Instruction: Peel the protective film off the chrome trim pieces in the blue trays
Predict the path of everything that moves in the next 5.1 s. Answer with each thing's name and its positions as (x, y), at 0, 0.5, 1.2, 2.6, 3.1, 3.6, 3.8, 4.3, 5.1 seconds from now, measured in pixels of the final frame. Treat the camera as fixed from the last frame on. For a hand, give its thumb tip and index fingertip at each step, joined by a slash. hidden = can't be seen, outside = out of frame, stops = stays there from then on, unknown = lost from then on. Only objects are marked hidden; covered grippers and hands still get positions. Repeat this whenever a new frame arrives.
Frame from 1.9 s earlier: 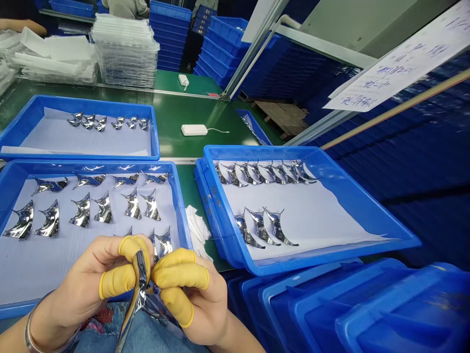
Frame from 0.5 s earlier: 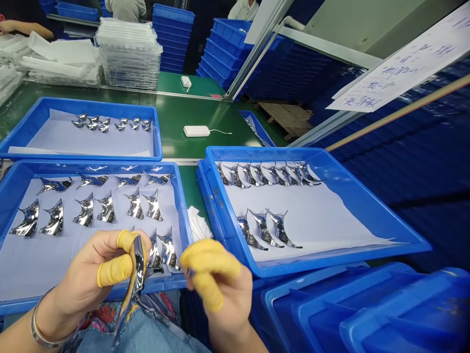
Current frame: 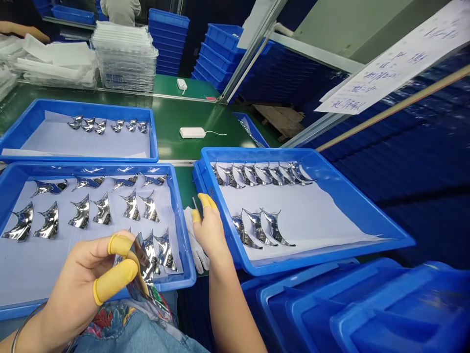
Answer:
chrome trim piece: (144, 275) (139, 271) (133, 271) (149, 262) (144, 262) (139, 259) (138, 258) (134, 262) (137, 262)
left hand: (145, 265)/(147, 254) (138, 262)/(139, 265) (117, 259)/(131, 246) (125, 274)/(134, 285) (109, 277)/(130, 267) (128, 267)/(135, 269) (128, 263)/(141, 259) (126, 262)/(134, 261) (130, 306)/(133, 299)
right hand: (194, 212)/(193, 197) (139, 295)/(137, 287) (145, 295)/(141, 295) (173, 251)/(167, 253) (146, 238)/(139, 246) (158, 252)/(158, 253) (155, 252)/(153, 251) (151, 249)/(140, 250) (137, 264)/(135, 261)

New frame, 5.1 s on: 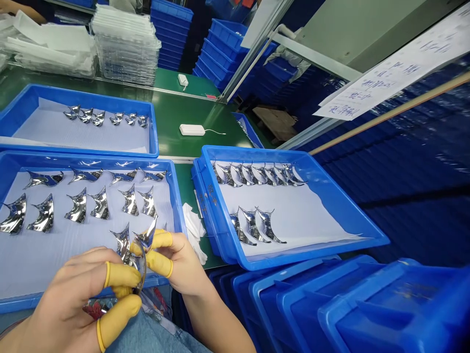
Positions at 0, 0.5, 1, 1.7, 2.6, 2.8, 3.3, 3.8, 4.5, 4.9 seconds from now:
chrome trim piece: (144, 257) (127, 246) (99, 243) hidden (93, 240) stops
chrome trim piece: (148, 202) (148, 202) (148, 202) (147, 199) (134, 254) (135, 257) (137, 277) (137, 259) (141, 258) (146, 258)
left hand: (135, 300)/(139, 294) (115, 271)/(117, 269) (106, 254)/(97, 256) (117, 251)/(118, 230) (131, 296)/(132, 265) (130, 296)/(131, 263) (125, 280)/(130, 256) (131, 299)/(132, 269) (131, 313)/(130, 260) (133, 295)/(138, 278)
right hand: (143, 259)/(140, 255) (142, 244)/(137, 231) (158, 215)/(156, 209) (153, 219)/(148, 207) (142, 294)/(137, 291) (142, 295)/(135, 286) (138, 295)/(130, 289) (139, 291)/(138, 287) (156, 275)/(157, 270) (167, 257)/(159, 252)

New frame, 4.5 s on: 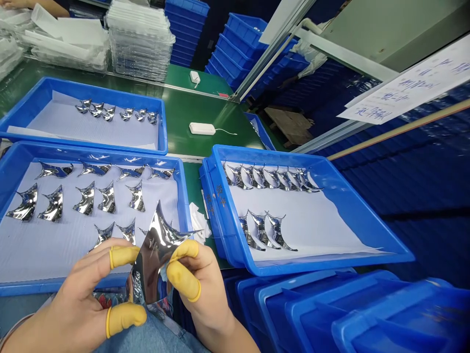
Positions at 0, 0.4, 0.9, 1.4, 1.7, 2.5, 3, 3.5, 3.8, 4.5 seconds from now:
chrome trim piece: (154, 255) (160, 256) (156, 257) (147, 259) (148, 249) (134, 260) (135, 251) (139, 259) (94, 224) (82, 236)
left hand: (138, 308)/(138, 255) (140, 291)/(146, 275) (132, 303)/(138, 299) (132, 304)/(142, 289) (121, 265)/(132, 257) (122, 258)/(131, 256) (126, 282)/(124, 280) (127, 300)/(135, 292) (91, 245)/(89, 237) (80, 244)/(75, 246)
right hand: (167, 273)/(166, 268) (179, 256)/(168, 250) (168, 238)/(160, 240) (147, 240)/(141, 238) (166, 246)/(160, 246) (154, 254)/(139, 252) (148, 251)/(140, 262) (139, 255)/(134, 266) (140, 238)/(133, 227) (126, 201)/(131, 196)

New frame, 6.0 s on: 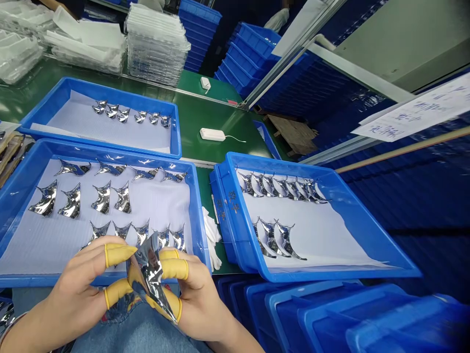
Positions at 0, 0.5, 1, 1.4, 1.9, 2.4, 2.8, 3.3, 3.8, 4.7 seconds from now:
chrome trim piece: (149, 275) (150, 257) (155, 259) (160, 260) (161, 259) (159, 259) (154, 262) (157, 258) (150, 265) (147, 263)
left hand: (131, 274)/(137, 259) (136, 290)/(139, 268) (140, 296)/(143, 275) (136, 289)/(142, 292) (134, 301)/(142, 299) (136, 308)/(139, 307) (142, 318)/(157, 290) (136, 270)/(146, 257) (136, 264)/(141, 265) (133, 303)/(145, 293)
right hand: (144, 293)/(144, 289) (154, 283)/(150, 270) (171, 273)/(167, 261) (176, 261)/(168, 254) (178, 255)/(173, 250) (169, 242)/(162, 245) (149, 248)/(142, 252) (173, 249)/(164, 251) (172, 252)/(153, 256) (146, 261)/(143, 263)

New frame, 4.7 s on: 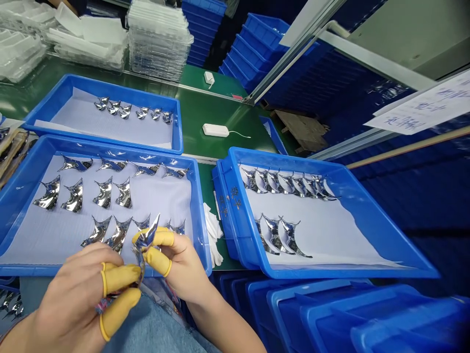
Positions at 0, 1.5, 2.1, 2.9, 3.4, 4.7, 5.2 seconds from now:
chrome trim piece: (142, 253) (80, 220) (80, 224) (76, 227) (71, 229) stops
chrome trim piece: (124, 193) (124, 193) (122, 193) (121, 191) (123, 239) (131, 260) (133, 242)
left hand: (130, 292)/(141, 282) (78, 233)/(74, 235) (80, 236)/(79, 232) (103, 234)/(100, 210) (116, 269)/(119, 238) (108, 256)/(121, 241) (118, 286)/(123, 253)
right hand: (143, 251)/(141, 254) (146, 218)/(145, 213) (112, 204)/(119, 196) (125, 205)/(131, 200) (122, 267)/(134, 249) (125, 276)/(119, 268) (137, 260)/(139, 256)

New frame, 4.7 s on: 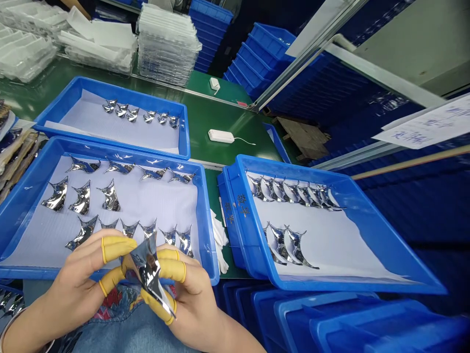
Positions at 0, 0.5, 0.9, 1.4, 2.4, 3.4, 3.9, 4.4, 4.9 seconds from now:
chrome trim piece: (148, 272) (151, 252) (154, 251) (154, 249) (145, 256) (138, 262) (134, 252) (137, 259) (71, 216)
left hand: (120, 264)/(136, 250) (134, 297)/(138, 262) (132, 284)/(138, 274) (127, 281)/(135, 285) (131, 291)/(130, 299) (125, 261)/(134, 260) (123, 280)/(123, 278) (123, 291)/(135, 291) (73, 233)/(64, 237)
right hand: (143, 288)/(140, 281) (158, 273)/(157, 267) (167, 260)/(163, 256) (171, 246)/(161, 248) (151, 239)/(147, 240) (157, 254)/(140, 252) (147, 255)/(143, 258) (137, 256)/(131, 258) (143, 230)/(139, 222)

